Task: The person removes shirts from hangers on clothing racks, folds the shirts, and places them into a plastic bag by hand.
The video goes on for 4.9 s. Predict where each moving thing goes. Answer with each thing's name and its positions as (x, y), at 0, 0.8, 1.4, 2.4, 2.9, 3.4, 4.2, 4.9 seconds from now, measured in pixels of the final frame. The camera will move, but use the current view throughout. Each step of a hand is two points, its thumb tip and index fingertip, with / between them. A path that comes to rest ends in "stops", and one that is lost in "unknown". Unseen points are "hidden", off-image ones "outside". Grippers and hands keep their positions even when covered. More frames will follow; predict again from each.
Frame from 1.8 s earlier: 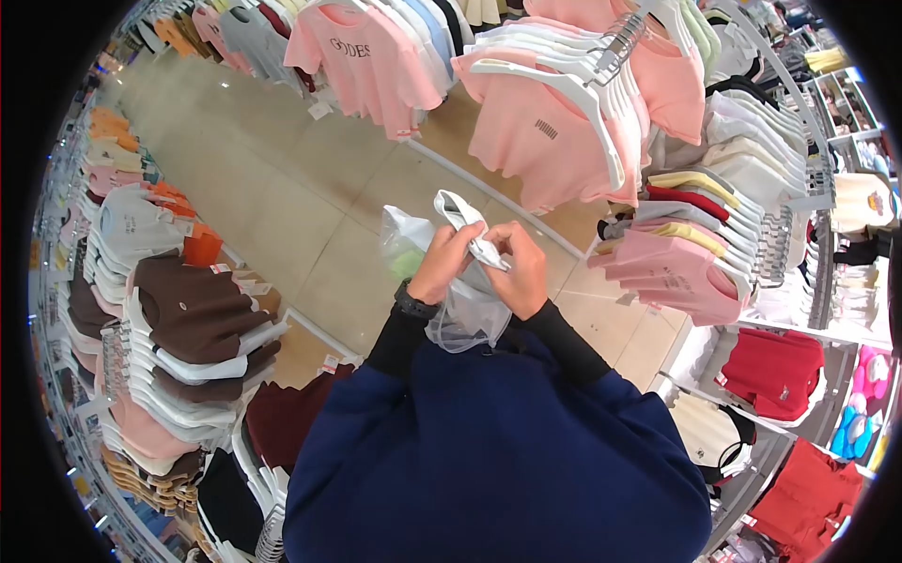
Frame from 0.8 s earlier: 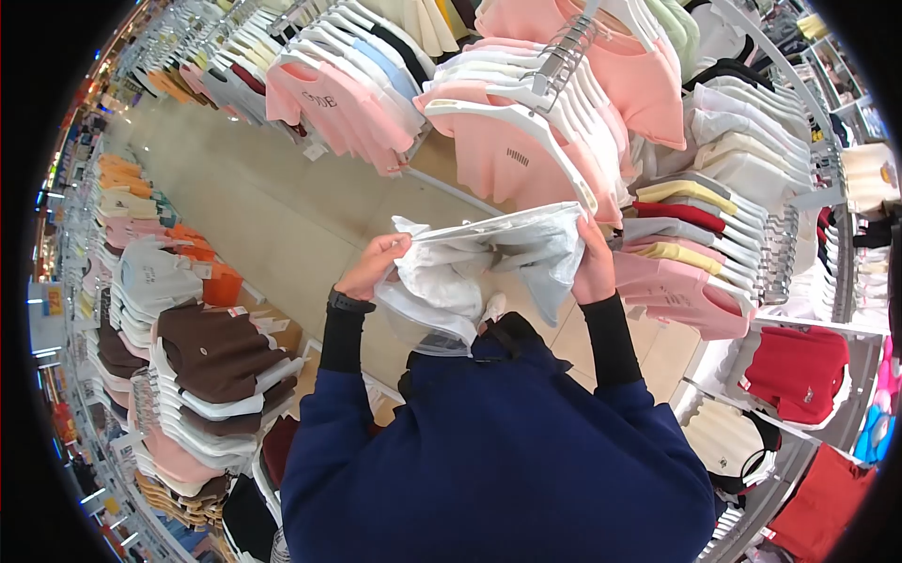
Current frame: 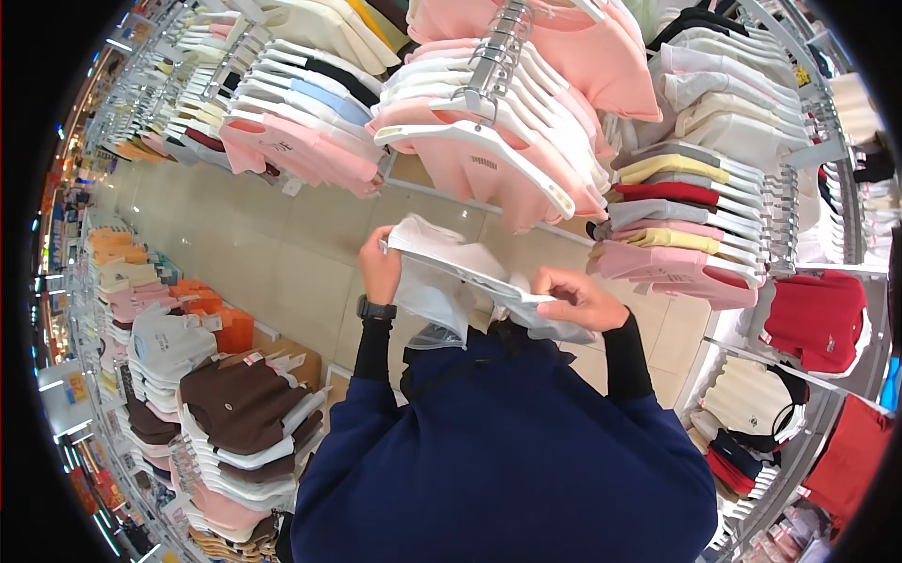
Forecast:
light gray T-shirt: (482, 281) (420, 244) (427, 239) (426, 249) (442, 242) (435, 250) (424, 266) (452, 248)
translucent plastic bag: (434, 307) (385, 300) (383, 298) (345, 253) (385, 304) (386, 307) (349, 312) (374, 312)
white plastic hanger: (479, 138) (460, 133) (476, 197) (436, 254) (448, 245) (436, 261) (376, 258) (426, 249)
left hand: (399, 239)/(398, 232) (392, 243)/(390, 238) (366, 223)/(364, 222) (407, 242)/(402, 232) (411, 258)/(417, 233) (419, 271)/(422, 249) (363, 268)/(361, 248) (401, 258)/(398, 236)
right hand: (537, 312)/(551, 307) (486, 159)/(492, 136) (513, 241)/(521, 227) (443, 274)/(445, 242) (451, 263)/(467, 246) (456, 276)/(457, 266) (503, 242)/(504, 233) (475, 246)/(466, 239)

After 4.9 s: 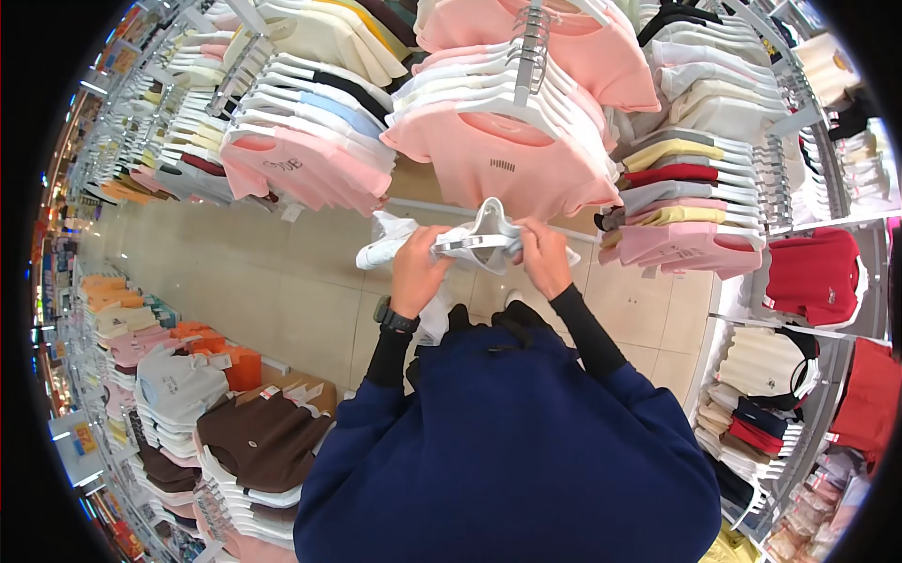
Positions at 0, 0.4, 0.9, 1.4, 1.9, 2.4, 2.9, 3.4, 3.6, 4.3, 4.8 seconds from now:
light gray T-shirt: (482, 248) (488, 266) (508, 240) (499, 189) (510, 195) (499, 190) (488, 182) stops
translucent plastic bag: (430, 312) (444, 307) (423, 281) (424, 250) (441, 248) (424, 242) (374, 283) (280, 364) (271, 347) (222, 298) (200, 276)
white plastic hanger: (476, 243) (488, 246) (529, 179) (503, 144) (510, 143) (504, 131) stops
light green T-shirt: hidden hidden hidden hidden hidden hidden hidden (258, 374) (239, 379) (231, 312) (231, 280)
left hand: (452, 254)/(448, 232) (466, 254)/(467, 233) (437, 199)/(432, 183) (449, 163)/(442, 149) (446, 165)/(440, 152) (391, 165)/(387, 161) (318, 259)/(313, 234) (256, 336)/(259, 321) (243, 340)/(246, 328) (185, 297)/(188, 287) (184, 279)/(190, 275)
right hand: (524, 235)/(513, 230) (524, 269)/(524, 242) (581, 220)/(590, 205) (553, 180)/(560, 162) (593, 199)/(602, 183) (620, 203)/(629, 188) (408, 330)/(392, 320) (320, 348)/(294, 347) (309, 343)/(295, 339) (243, 299)/(242, 303) (220, 275)/(224, 270)

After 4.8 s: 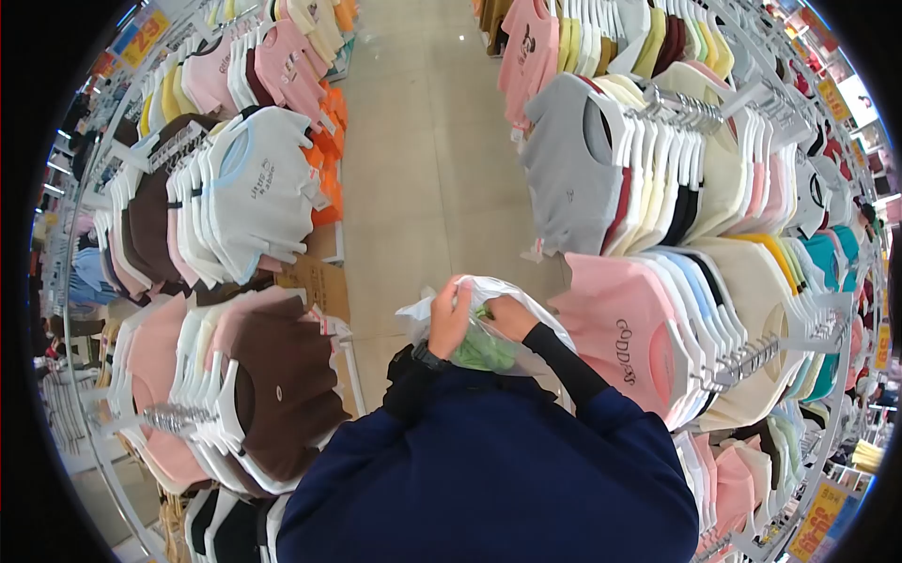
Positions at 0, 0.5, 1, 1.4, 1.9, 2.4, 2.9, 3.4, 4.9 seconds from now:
translucent plastic bag: (486, 327) (424, 188) (407, 142) (410, 66) (482, 41) (511, 115) (542, 347) (484, 501) outside
light green T-shirt: (483, 345) (433, 210) (454, 79) (517, 6) (540, 49) (588, 237) (554, 473) (545, 535) outside
left hand: (467, 284)/(473, 284) (414, 170)/(409, 173) (385, 117)/(392, 114) (405, 48)/(420, 45) (496, 54)/(507, 64) (558, 139)/(556, 158) (607, 408)/(565, 434) (574, 530)/(551, 545) outside
right hand: (484, 321)/(488, 315) (444, 211)/(443, 193) (480, 67)/(479, 59) (559, 3)/outside (578, 58)/(570, 41) (604, 291)/(634, 266) (522, 478)/(548, 488) (519, 561)/outside outside

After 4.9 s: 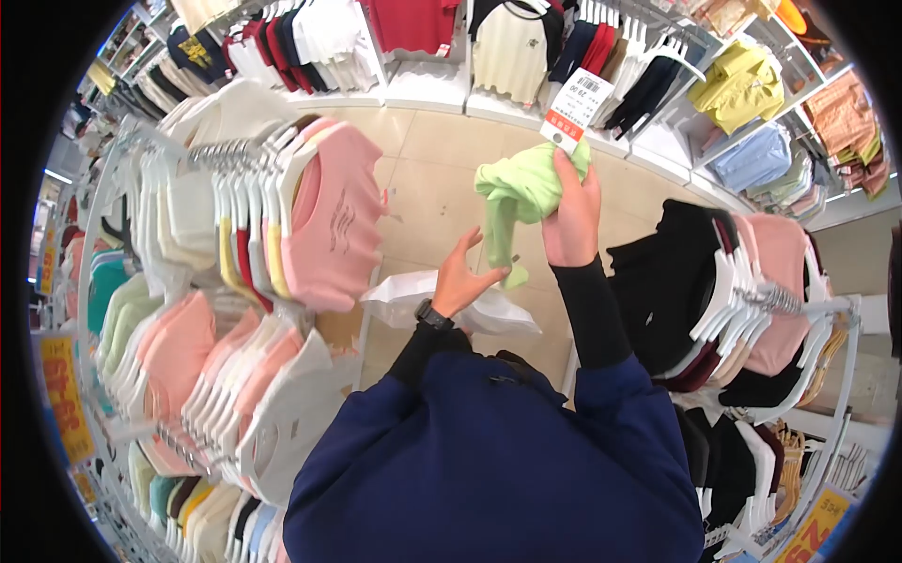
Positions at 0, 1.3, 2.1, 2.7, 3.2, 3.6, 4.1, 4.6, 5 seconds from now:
translucent plastic bag: (451, 303) (451, 20) (343, 48) (297, 33) (230, 49) (198, 65) (190, 116) (148, 136) (132, 186)
light green T-shirt: (524, 190) (420, 37) (341, 3) (285, 1) (239, 25) (192, 67) (162, 111) (135, 151) (121, 195)
left hand: (501, 270)/(475, 228) (396, 10)/(414, 9) (299, 50)/(304, 49) (283, 27)/(284, 31) (234, 34)/(233, 37) (188, 65)/(186, 70) (177, 128)/(178, 131) (130, 160)/(134, 163) (120, 210)/(123, 211)
right hand: (560, 153)/(554, 140) (442, 66)/(437, 60) outside outside (237, 27)/(226, 31) (190, 68)/(190, 72) (143, 104)/(145, 110) (127, 154)/(129, 156) (111, 200)/(113, 201)

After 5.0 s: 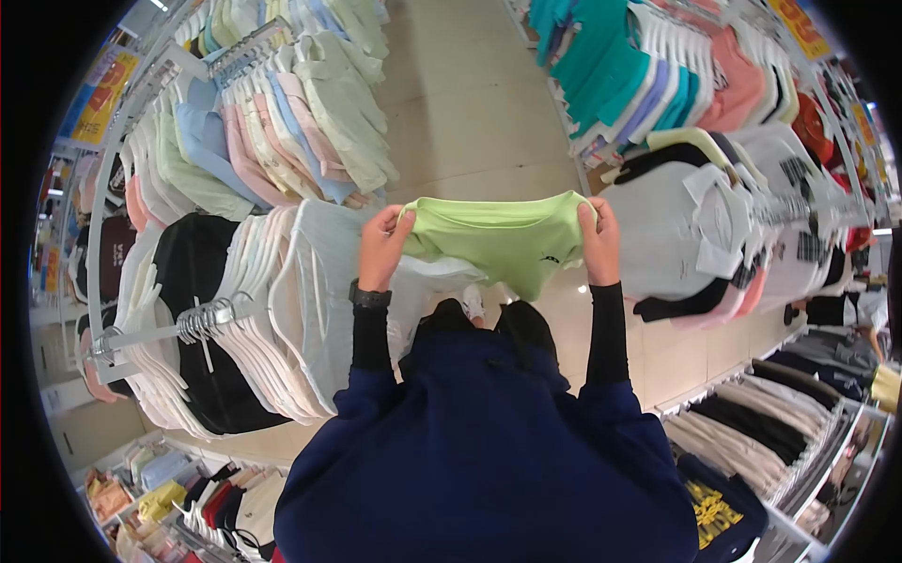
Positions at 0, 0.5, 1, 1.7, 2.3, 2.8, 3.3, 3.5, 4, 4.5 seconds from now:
translucent plastic bag: (420, 284) (413, 169) (462, 68) (413, 2) outside outside outside outside outside outside
light green T-shirt: (496, 242) (492, 116) (509, 26) outside outside outside outside outside outside outside
left hand: (411, 213)/(417, 215) (414, 120)/(413, 118) (454, 42)/(444, 48) outside outside outside outside outside outside outside
right hand: (581, 209)/(578, 210) (546, 82)/(546, 85) (534, 2)/(533, 6) outside outside outside outside outside outside outside

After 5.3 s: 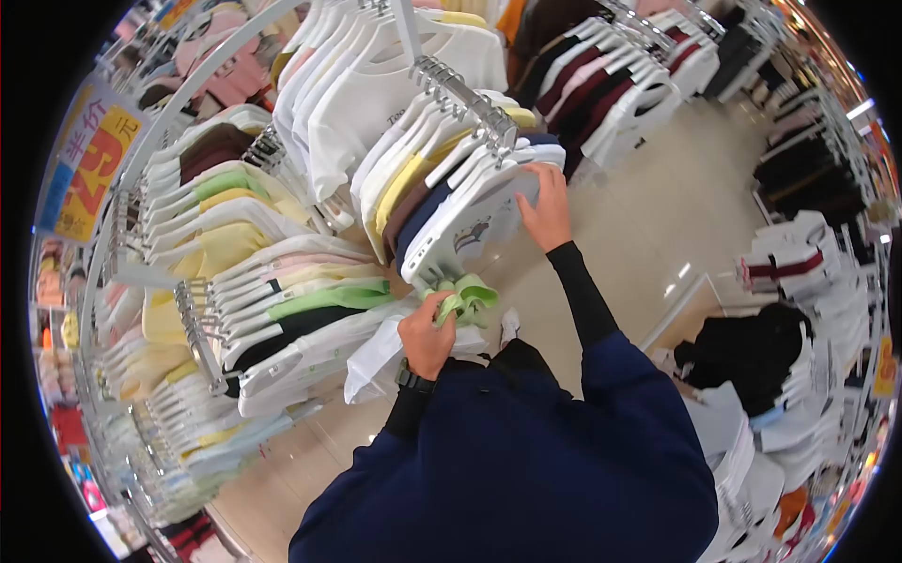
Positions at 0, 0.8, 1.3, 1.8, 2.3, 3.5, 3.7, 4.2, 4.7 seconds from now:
translucent plastic bag: (383, 352) (389, 408) (379, 427) (425, 412) (462, 400) (476, 393) (482, 366) (468, 380) (476, 377)
light green T-shirt: (468, 300) (431, 325) (394, 352) (449, 344) (515, 291) (515, 271) (514, 269) (522, 269) (531, 280)
white plastic hanger: (486, 183) (487, 247) (461, 348) (488, 320) (542, 263) (508, 270) (488, 281) (532, 272) (540, 269)
left hand: (451, 310)/(449, 294) (391, 323)/(385, 324) (429, 339)/(418, 328) (438, 351)/(421, 334) (500, 300)/(483, 290) (476, 322)/(462, 309) (465, 327)/(449, 314) (496, 305)/(481, 291) (500, 305)/(483, 296)
right hand: (521, 194)/(529, 171) (548, 232)/(549, 217) (489, 333)/(485, 312) (492, 318)/(481, 293) (536, 259)/(539, 243) (551, 213)/(548, 207) (559, 199)/(555, 191) (547, 263)/(536, 252) (553, 259)/(543, 241)

